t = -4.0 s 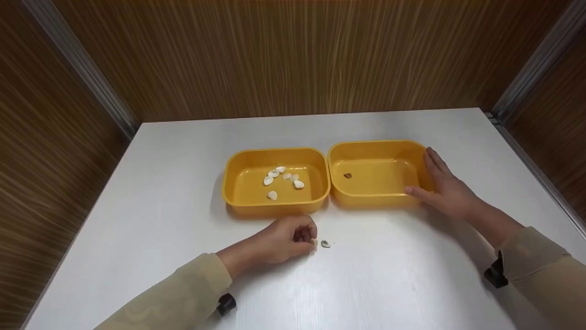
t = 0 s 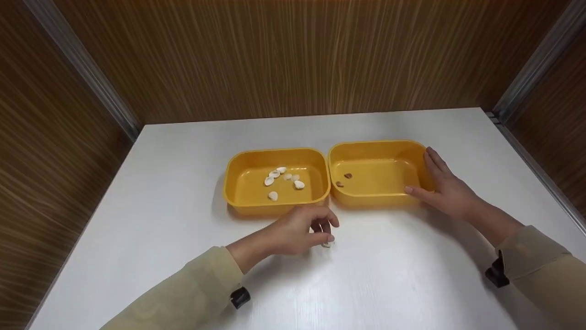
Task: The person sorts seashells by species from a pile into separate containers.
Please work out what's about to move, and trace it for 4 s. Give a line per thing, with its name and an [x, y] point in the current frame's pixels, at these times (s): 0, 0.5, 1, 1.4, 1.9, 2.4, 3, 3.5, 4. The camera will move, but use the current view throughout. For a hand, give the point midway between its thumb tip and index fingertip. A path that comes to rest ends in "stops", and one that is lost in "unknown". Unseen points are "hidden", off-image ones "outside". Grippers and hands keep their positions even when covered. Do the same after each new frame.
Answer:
left hand: [340, 231] [330, 240] [331, 242] [330, 244] [330, 245] [330, 245] [329, 246] [329, 245] [330, 240]

